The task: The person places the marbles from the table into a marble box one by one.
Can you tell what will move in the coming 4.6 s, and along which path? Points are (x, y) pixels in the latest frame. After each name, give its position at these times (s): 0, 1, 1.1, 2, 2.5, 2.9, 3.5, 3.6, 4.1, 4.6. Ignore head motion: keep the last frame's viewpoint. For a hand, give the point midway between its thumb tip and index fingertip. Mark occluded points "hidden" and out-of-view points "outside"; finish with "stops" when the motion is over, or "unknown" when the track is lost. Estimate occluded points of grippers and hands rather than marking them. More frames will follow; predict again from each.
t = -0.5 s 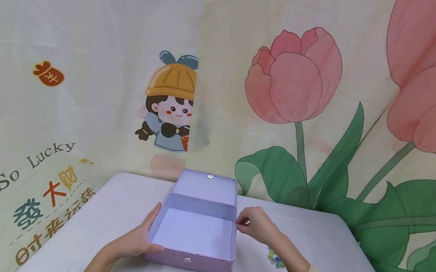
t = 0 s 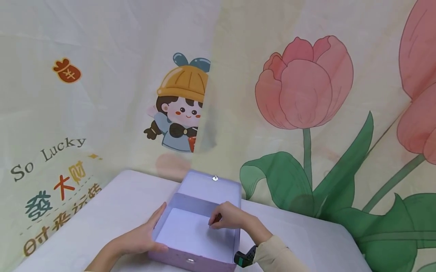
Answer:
green glass marble: (209, 225) (202, 229) (203, 228) (195, 213) stops
green glass marble: (288, 271) (288, 271) (288, 271) (288, 271) (288, 271) (287, 271) (287, 269) (287, 269) (277, 260) (248, 236)
right hand: (201, 224) (193, 226) (194, 224) (275, 255) (275, 265) (273, 266) (273, 265) (272, 265) (263, 254) (237, 233)

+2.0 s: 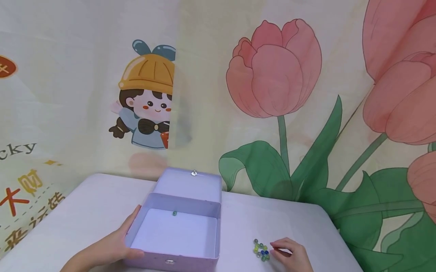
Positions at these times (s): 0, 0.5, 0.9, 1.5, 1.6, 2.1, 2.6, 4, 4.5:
green glass marble: (268, 258) (268, 258) (268, 258) (267, 256) (267, 255) (257, 249) (227, 230) (177, 225) (178, 230)
right hand: (255, 244) (255, 254) (253, 255) (253, 254) (253, 253) (243, 245) (216, 228) (167, 224) (166, 228)

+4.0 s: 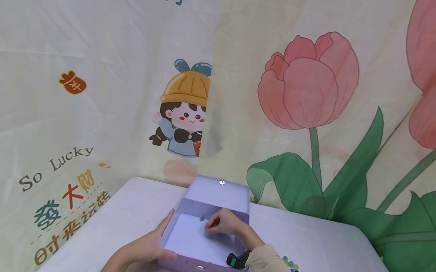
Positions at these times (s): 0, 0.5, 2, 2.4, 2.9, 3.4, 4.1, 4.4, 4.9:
green glass marble: (206, 230) (207, 235) (207, 219) stops
blue glass marble: (298, 270) (298, 270) (298, 270) (298, 270) (297, 271) (296, 270) (296, 266) (297, 260) (287, 255)
right hand: (197, 228) (196, 232) (285, 258) (285, 264) (284, 265) (284, 267) (283, 263) (283, 257) (272, 249)

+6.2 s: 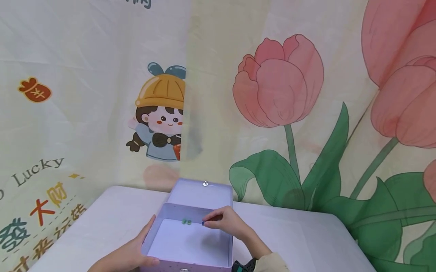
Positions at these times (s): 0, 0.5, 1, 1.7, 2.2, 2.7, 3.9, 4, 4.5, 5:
blue glass marble: (203, 223) (188, 217) (188, 228) (190, 241) (191, 227) stops
right hand: (193, 222) (179, 215) (179, 226) (181, 237) (183, 230) (240, 239) (264, 255) (263, 255) (264, 255) (262, 250)

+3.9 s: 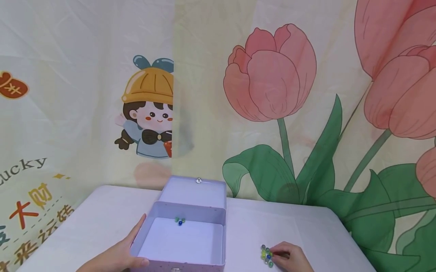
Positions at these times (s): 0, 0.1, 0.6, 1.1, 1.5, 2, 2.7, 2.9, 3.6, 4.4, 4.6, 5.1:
yellow-green glass marble: (270, 252) (270, 252) (270, 252) (269, 247) (256, 242) (219, 214) (185, 218) (184, 223) (187, 236) (182, 225) stops
right hand: (257, 251) (257, 251) (257, 251) (255, 247) (242, 237) (208, 212) (174, 217) (173, 222) (176, 234) (217, 208) (248, 219) (262, 249)

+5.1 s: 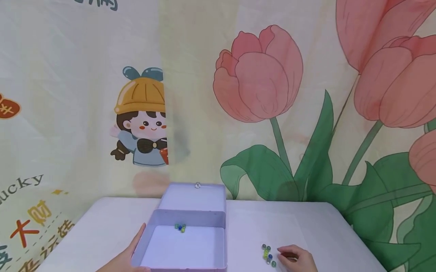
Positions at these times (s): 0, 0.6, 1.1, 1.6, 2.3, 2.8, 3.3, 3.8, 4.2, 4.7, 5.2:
green glass marble: (274, 264) (274, 263) (273, 263) (273, 261) (271, 261) (266, 260) (259, 262) (255, 263) (250, 254) (214, 222) (183, 223)
right hand: (264, 250) (260, 260) (260, 261) (260, 260) (257, 259) (253, 259) (245, 260) (242, 261) (235, 251) (201, 222) (173, 223)

